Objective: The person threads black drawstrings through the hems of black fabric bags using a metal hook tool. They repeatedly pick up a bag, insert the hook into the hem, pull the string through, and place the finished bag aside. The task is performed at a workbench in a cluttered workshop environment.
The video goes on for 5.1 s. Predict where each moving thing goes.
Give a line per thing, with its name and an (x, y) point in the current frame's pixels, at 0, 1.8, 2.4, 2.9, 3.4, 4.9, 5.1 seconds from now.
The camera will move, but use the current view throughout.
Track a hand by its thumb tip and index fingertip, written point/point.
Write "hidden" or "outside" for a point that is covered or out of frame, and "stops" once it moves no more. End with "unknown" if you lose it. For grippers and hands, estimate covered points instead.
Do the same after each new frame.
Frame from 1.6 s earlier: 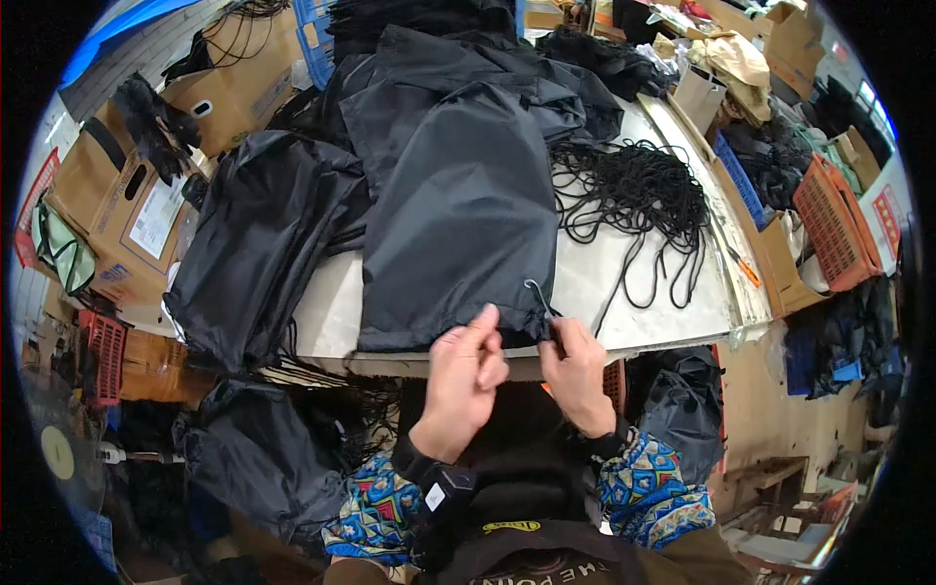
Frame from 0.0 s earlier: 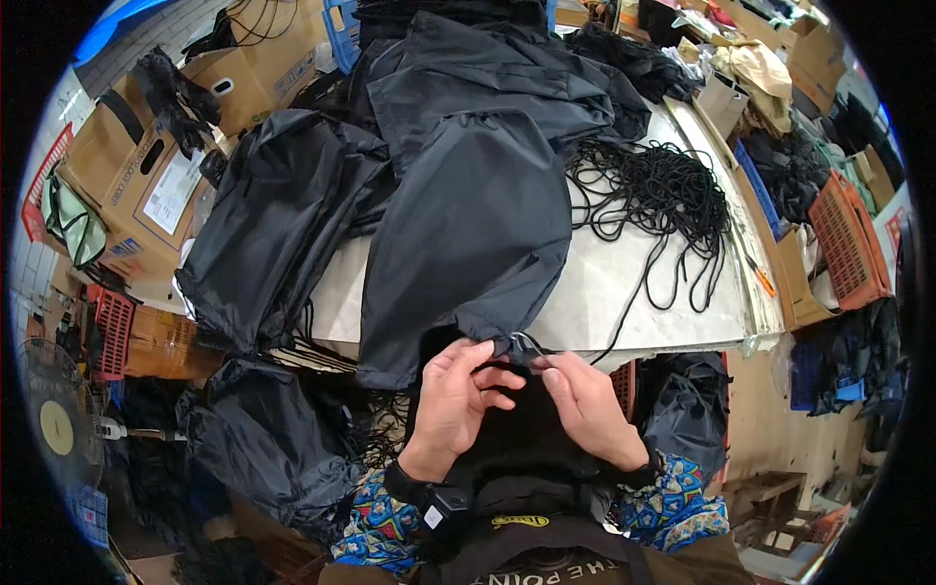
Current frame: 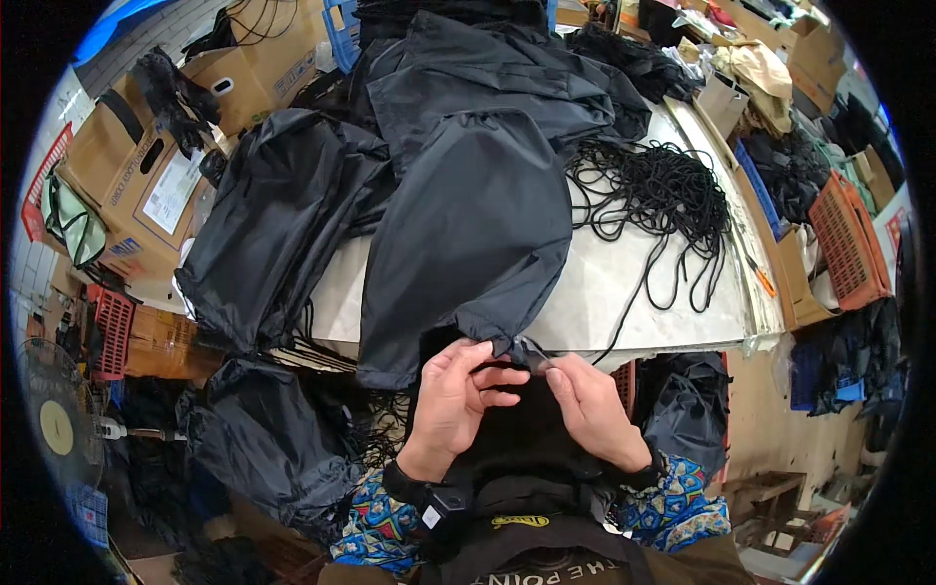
black fabric bag: (465, 241) (558, 221) (662, 210) (567, 243) (555, 249) (569, 230) (540, 208)
metal hook tool: (537, 350) (578, 374) (844, 169) (805, 430) (588, 336) (651, 441) (549, 378)
black drawstring: (614, 336) (646, 320) (780, 193) (712, 409) (584, 414) (552, 372) (527, 358)
left hand: (490, 342)/(496, 344) (556, 350)/(557, 361) (587, 333)/(586, 317) (446, 296)/(454, 287) (493, 397)/(493, 397) (541, 374)/(534, 388) (479, 337)/(480, 355)
right hand: (547, 375)/(546, 370) (598, 376)/(608, 383) (807, 205)/(778, 124) (820, 378)/(813, 370) (586, 347)/(562, 354) (560, 399)/(561, 387) (584, 410)/(585, 386)

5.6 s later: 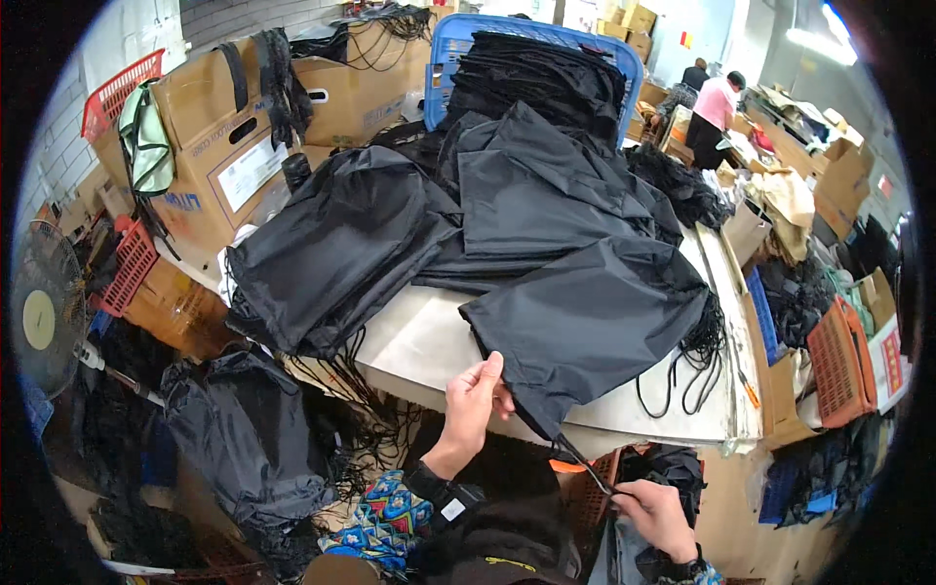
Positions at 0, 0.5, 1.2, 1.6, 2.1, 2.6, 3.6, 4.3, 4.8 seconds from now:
black fabric bag: (592, 322) (606, 342) (589, 411) (531, 441) (297, 226) (349, 243) stops
metal hook tool: (592, 472) (567, 451) (771, 322) (800, 387) (751, 397) (714, 402) (530, 486) (727, 391) (655, 418)
black drawstring: (581, 461) (559, 443) (687, 334) (664, 411) (341, 355) (382, 328) stops
black drawstring: hidden hidden hidden hidden hidden (717, 373) (600, 389) (578, 375) (545, 418)
left hand: (498, 357)/(510, 377) (547, 396)/(549, 397) (461, 389)/(457, 388) (529, 377)/(518, 362) (183, 283)/(192, 291) (358, 209)/(350, 181) (498, 283)/(508, 280) (339, 388)/(356, 397) (460, 400)/(483, 404)
right hand: (619, 499)/(618, 489) (575, 469)/(570, 465) (833, 306)/(823, 299) (835, 369)/(830, 352) (780, 423)/(783, 411) (710, 408)/(710, 395) (533, 473)/(539, 465) (729, 350)/(733, 340) (613, 425)/(612, 438)

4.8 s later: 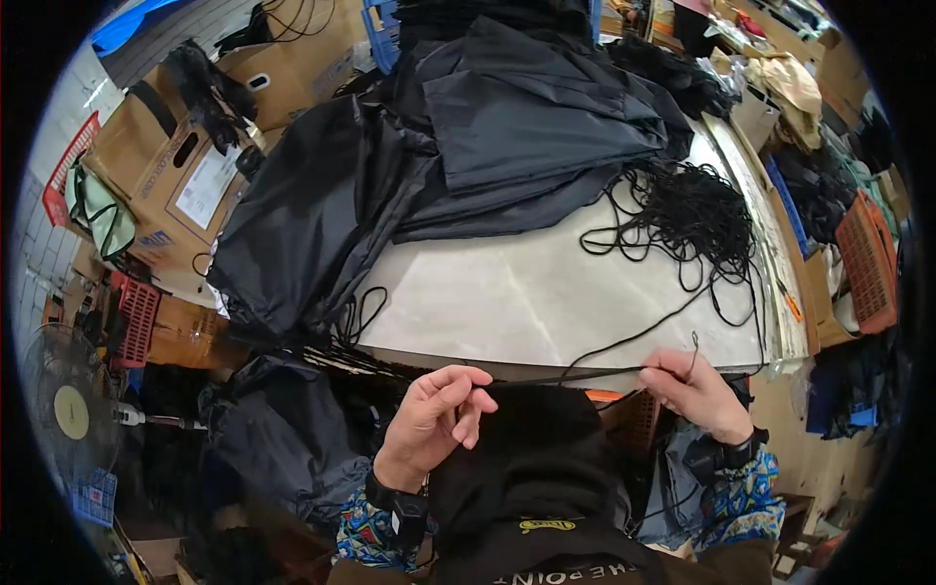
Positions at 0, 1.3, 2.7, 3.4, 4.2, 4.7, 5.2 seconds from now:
black fabric bag: (534, 110) (534, 110) (534, 110) (543, 120) (612, 257) (627, 264) (639, 268)
metal hook tool: (692, 361) (594, 398) (582, 481) (673, 390) (593, 327) (603, 373) (619, 370)
black drawstring: (563, 379) (552, 389) (568, 415) (715, 360) (602, 323) (618, 383) (632, 375)
left hand: (460, 376)/(489, 375) (513, 386)/(530, 379) (556, 360)/(559, 352) (513, 204)/(519, 192) (554, 387)/(541, 373) (576, 374)/(574, 401) (582, 377)/(591, 385)
right hand: (644, 374)/(645, 388) (594, 405)/(580, 396) (600, 483)/(597, 470) (668, 396)/(654, 406) (610, 345)/(608, 329) (590, 398)/(601, 390) (622, 398)/(624, 390)

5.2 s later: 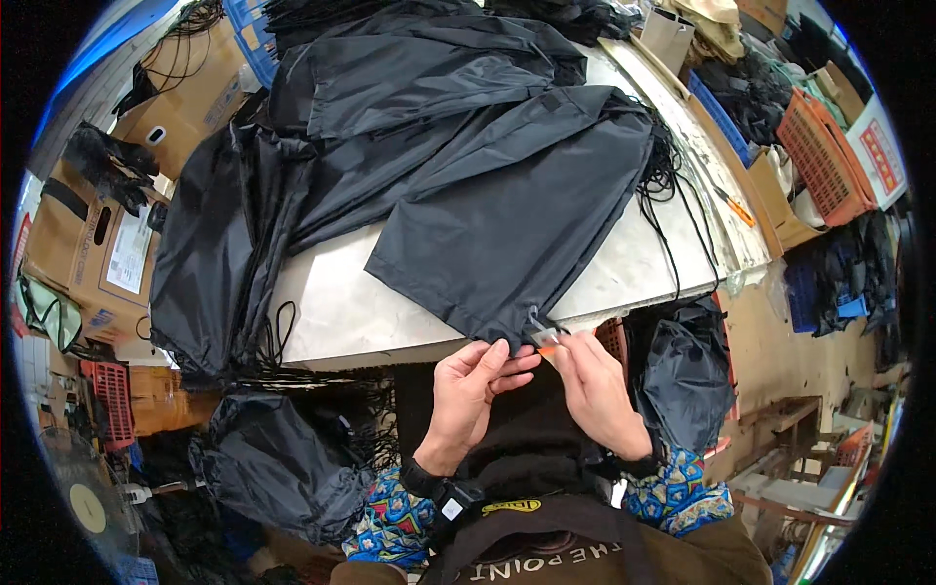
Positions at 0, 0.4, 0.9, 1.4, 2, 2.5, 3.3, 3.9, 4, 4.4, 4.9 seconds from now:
black fabric bag: (519, 212) (511, 213) (445, 196) (418, 224) (491, 134) (615, 231) (568, 264) (474, 239) (496, 228) (507, 224) (507, 220)
metal hook tool: (543, 326) (543, 367) (524, 352) (546, 374) (533, 323) (750, 378) (536, 300) (549, 300) (536, 330) (539, 330) (602, 320)
black drawstring: (559, 328) (534, 355) (505, 327) (541, 370) (546, 321) (779, 388) (572, 393) (554, 310) (544, 341) (545, 337) (614, 308)
left hand: (500, 343)/(514, 349) (502, 340)/(512, 342) (411, 309)/(423, 315) (416, 293)/(441, 319) (508, 314)/(505, 294) (523, 351)/(525, 349) (526, 405)/(523, 382) (487, 324)/(497, 330) (504, 323)/(514, 329) (511, 364)/(508, 351) (499, 338)/(516, 344)
right hand: (554, 356)/(554, 346) (552, 384)/(556, 381) (610, 394)/(597, 359) (587, 398)/(580, 387) (575, 327)/(575, 303) (743, 384)/(721, 366) (558, 312)/(553, 285) (538, 334)/(550, 337) (527, 368)/(548, 367) (531, 359)/(547, 359) (579, 355)/(565, 336)

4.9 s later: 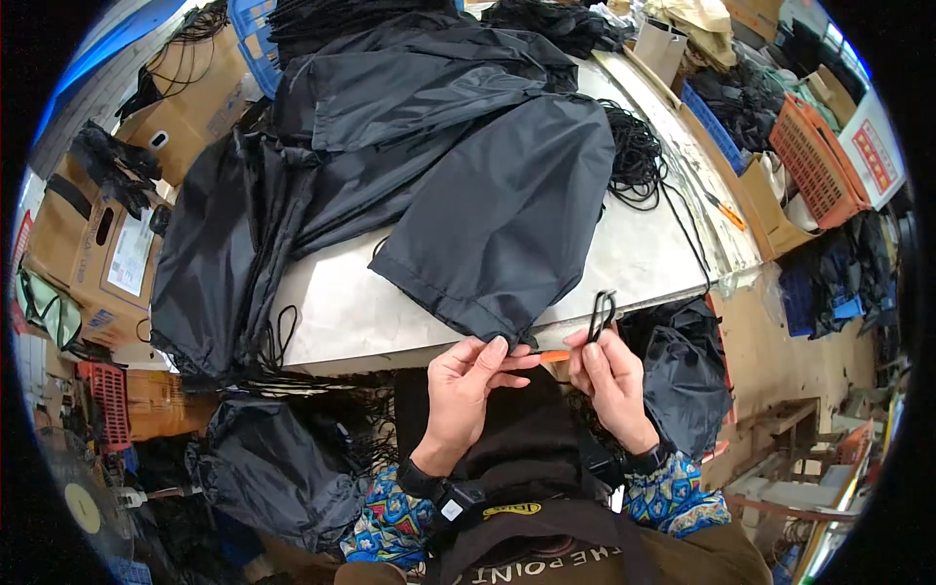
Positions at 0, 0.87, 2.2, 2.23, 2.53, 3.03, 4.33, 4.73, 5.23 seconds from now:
black fabric bag: (505, 219) (497, 216) (540, 195) (537, 187) (581, 210) (548, 181) (467, 204) (439, 198) (445, 208)
metal hook tool: (595, 322) (518, 357) (411, 156) (408, 146) (525, 173) (822, 205) (614, 335) (486, 275) (662, 283)
black drawstring: (607, 310) (518, 362) (579, 379) (579, 382) (529, 191) (733, 224) (317, 298) (318, 318) (321, 343)
left hand: (496, 340)/(512, 346) (484, 334)/(493, 340) (537, 324)/(534, 308) (539, 325)/(535, 313) (536, 338)/(535, 306) (448, 287)/(453, 288) (337, 314)/(325, 317) (343, 318)/(328, 285) (493, 314)/(501, 299)
right hand: (574, 355)/(560, 338) (540, 380)/(534, 357) (576, 352)/(565, 351) (576, 343)/(563, 344) (540, 174)/(524, 184) (879, 224)/(889, 201) (538, 323)/(528, 292) (516, 307)/(504, 276) (658, 281)/(664, 281)

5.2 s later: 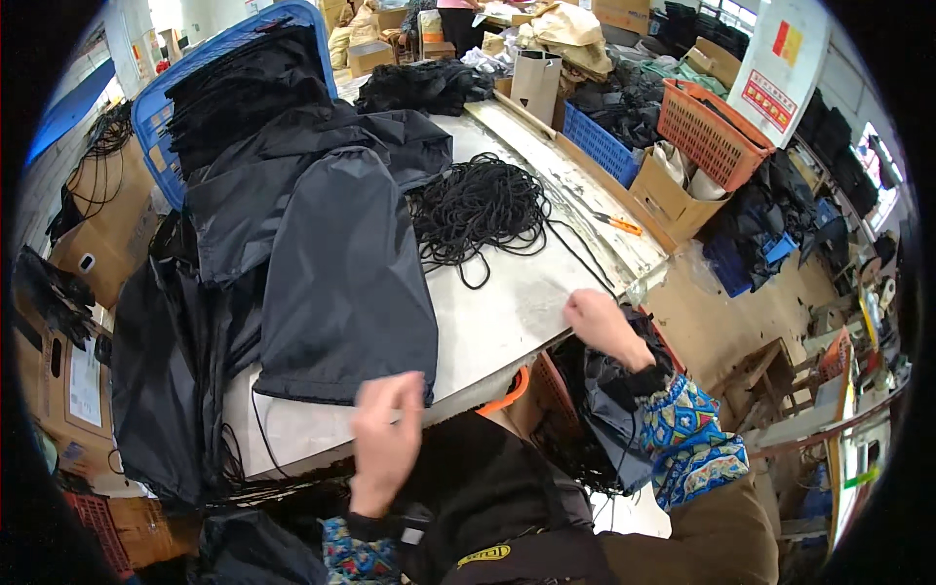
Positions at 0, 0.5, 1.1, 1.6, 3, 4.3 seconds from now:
black fabric bag: (348, 285) (348, 285) (348, 285) (348, 285) (348, 285) (349, 305)
metal hook tool: (573, 310) (538, 369) (542, 378) (521, 435) outside (426, 411)
black drawstring: (585, 263) (502, 321) (449, 416) (443, 442) (440, 457) (447, 418)
left hand: (412, 392)/(415, 377) (500, 398)/(500, 377) (351, 461)/(356, 435) (398, 452)/(409, 439) (390, 449)/(395, 450) (393, 422)/(402, 435)
right hand: (569, 310)/(575, 307) (505, 384)/(509, 379) (553, 373)/(558, 369) (528, 441)/(514, 427) (496, 582)/(484, 576) (439, 429)/(439, 419)

